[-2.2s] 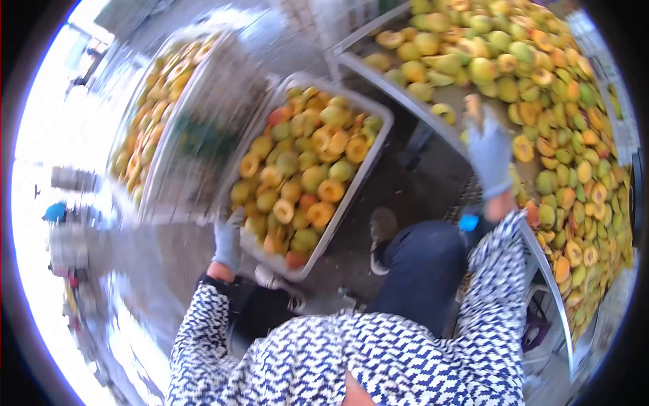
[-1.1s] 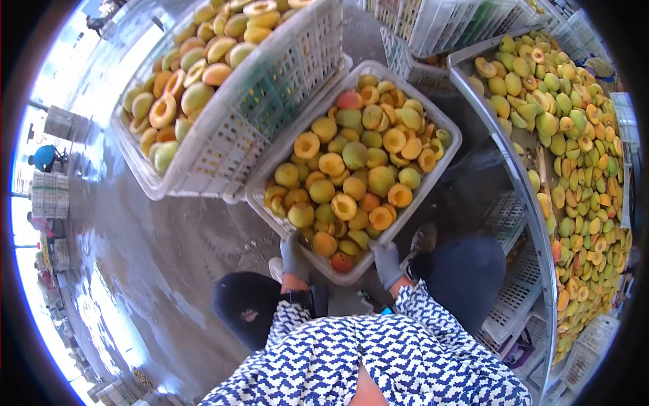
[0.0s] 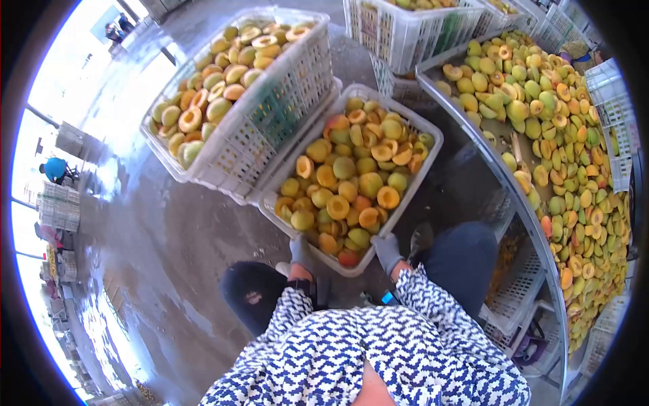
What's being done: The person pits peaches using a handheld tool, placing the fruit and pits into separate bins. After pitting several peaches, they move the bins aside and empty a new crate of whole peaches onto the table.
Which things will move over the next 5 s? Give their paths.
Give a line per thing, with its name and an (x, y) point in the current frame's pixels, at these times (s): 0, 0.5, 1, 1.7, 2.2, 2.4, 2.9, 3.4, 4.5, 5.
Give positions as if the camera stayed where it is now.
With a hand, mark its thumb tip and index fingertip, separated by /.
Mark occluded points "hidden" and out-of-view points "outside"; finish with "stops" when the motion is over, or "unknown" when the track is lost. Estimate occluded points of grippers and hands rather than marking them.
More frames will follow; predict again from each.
orange pitted peach half: (388, 197) (388, 197) (388, 197) (388, 197) (388, 197) (388, 197) (388, 197) (388, 197) (393, 197) (405, 186)
left hand: (306, 229)/(307, 224) (314, 239)/(314, 230) (298, 233)/(292, 230) (301, 162)/(295, 149) (299, 159)/(310, 142) (299, 163)/(308, 145) (301, 163)/(313, 147) (296, 170)/(297, 154) (295, 168)/(286, 155) (312, 189)/(312, 167)
right hand: (372, 236)/(375, 237) (370, 239)/(375, 239) (373, 240)/(380, 239) (394, 215)/(397, 219) (392, 214)/(392, 216) (392, 214)/(394, 218) (392, 216)/(397, 222) (392, 221)/(394, 225) (397, 198)/(400, 189) (414, 181)/(406, 175)

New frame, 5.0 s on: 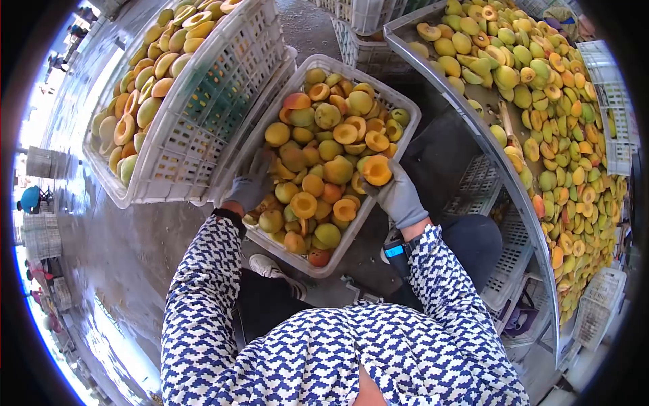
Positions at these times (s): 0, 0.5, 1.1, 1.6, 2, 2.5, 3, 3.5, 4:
white crate of peach halves: (324, 162) (324, 162) (324, 162) (324, 162) (324, 162) (314, 172) (316, 171) (313, 169) (317, 174)
orange pitted peach half: (377, 170) (375, 141) (377, 141) hidden hidden hidden hidden hidden hidden
left hand: (271, 179)/(268, 154) (235, 192)/(229, 177) (245, 215)/(240, 204) (244, 217)/(236, 207) (235, 227)/(227, 222) (268, 235)/(264, 230) (266, 233)/(261, 230) (260, 233)/(261, 229) (274, 244)/(272, 243)
right hand: (389, 163)/(378, 155) (375, 111)/(385, 96) (355, 99)/(354, 84) (309, 93)/(300, 81) (323, 118)/(318, 103) (301, 165)/(290, 153) (260, 200)/(249, 172) (344, 99)/(351, 91) (351, 83)/(353, 88)

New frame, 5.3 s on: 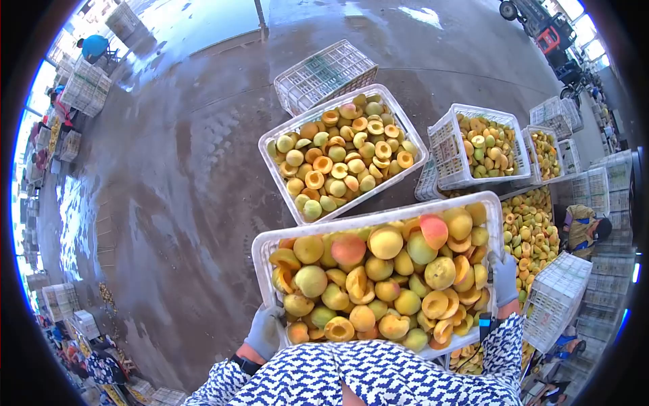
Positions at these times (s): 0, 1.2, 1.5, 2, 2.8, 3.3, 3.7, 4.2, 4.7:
white crate of peach halves: (377, 279) (356, 118) (363, 124) stops
left hand: (283, 309)/(285, 299) (272, 173)/(270, 171) (272, 177)/(270, 176) (326, 89)/(322, 64) (398, 79)/(388, 63) (413, 88)/(411, 69) (413, 82)/(411, 65) (440, 83)/(430, 73) (429, 84)/(424, 65)
right hand: (490, 252)/(489, 257) (431, 76)/(437, 82) (432, 75)/(436, 81) (493, 144)/(492, 142) (470, 247)/(469, 243) (477, 263)/(477, 258) (458, 297)/(460, 292) (447, 323)/(449, 319) (457, 320)/(457, 317)

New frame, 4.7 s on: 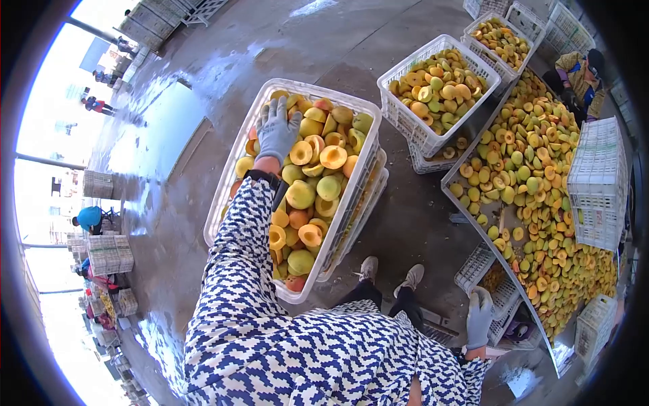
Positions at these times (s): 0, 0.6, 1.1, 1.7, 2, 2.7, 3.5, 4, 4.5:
left hand: (302, 116)/(290, 101) (267, 179)/(262, 158) (266, 237)/(253, 219) (300, 237)/(286, 235) (243, 251)/(232, 250) (305, 263)/(282, 247) (297, 239)/(274, 216) (295, 226)/(277, 206) (267, 229)/(271, 225)
right hand: (475, 296)/(476, 291) (469, 312)/(470, 304) (475, 311)/(477, 302) (483, 307)/(484, 297) (483, 306)/(483, 297) (468, 306)/(468, 298) (466, 285)/(467, 278) (467, 286)/(468, 279) (464, 302)/(466, 296)

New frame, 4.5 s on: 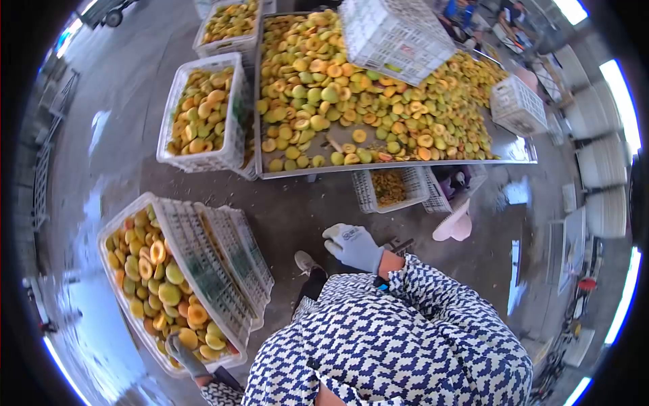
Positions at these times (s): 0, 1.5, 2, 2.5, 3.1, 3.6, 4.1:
empty white perforated crate: (396, 36) (396, 36) (396, 36) (401, 34) (399, 53) (389, 59) (368, 60)
left hand: (177, 334)/(177, 330) (404, 162)/(397, 156) (368, 73)/(364, 75) (354, 64)/(359, 62) (358, 79)/(364, 80) (365, 86)/(371, 86) (367, 102)/(373, 101)
right hand: (328, 245)/(328, 238) (469, 161)/(466, 155) (485, 36)/(486, 37) (463, 46)/(467, 51) (468, 68)/(469, 72) (453, 39)/(451, 42) (443, 21)/(443, 23)

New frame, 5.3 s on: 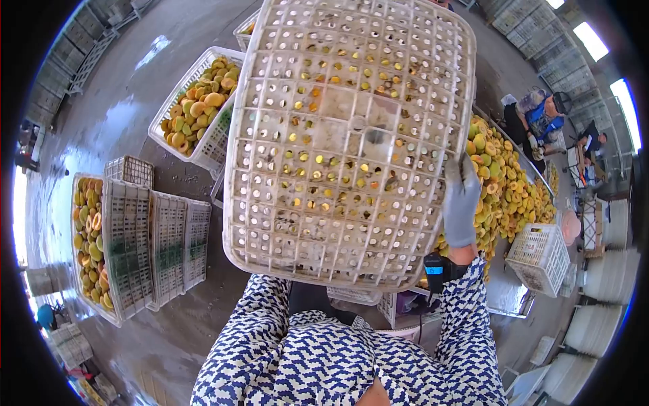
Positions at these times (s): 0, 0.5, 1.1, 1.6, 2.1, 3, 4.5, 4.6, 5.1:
empty white perforated crate: (350, 142) (300, 177) (180, 311) (198, 371) (219, 328) (211, 281) (175, 289) stops
left hand: (276, 219)/(289, 213) (192, 238)/(204, 225) (82, 338)/(82, 321) (148, 360)/(151, 359) (191, 300)/(187, 296) (228, 334)/(229, 332) (117, 319)/(116, 318) (117, 318)/(116, 317) (115, 316)/(112, 313)
right hand: (450, 159)/(447, 155) (451, 200)/(448, 187) (311, 267)/(309, 280) (294, 299)/(290, 294) (346, 287)/(342, 286) (288, 288)/(290, 289) (101, 195)/(108, 189) (103, 193)/(110, 188) (101, 211)/(109, 201)

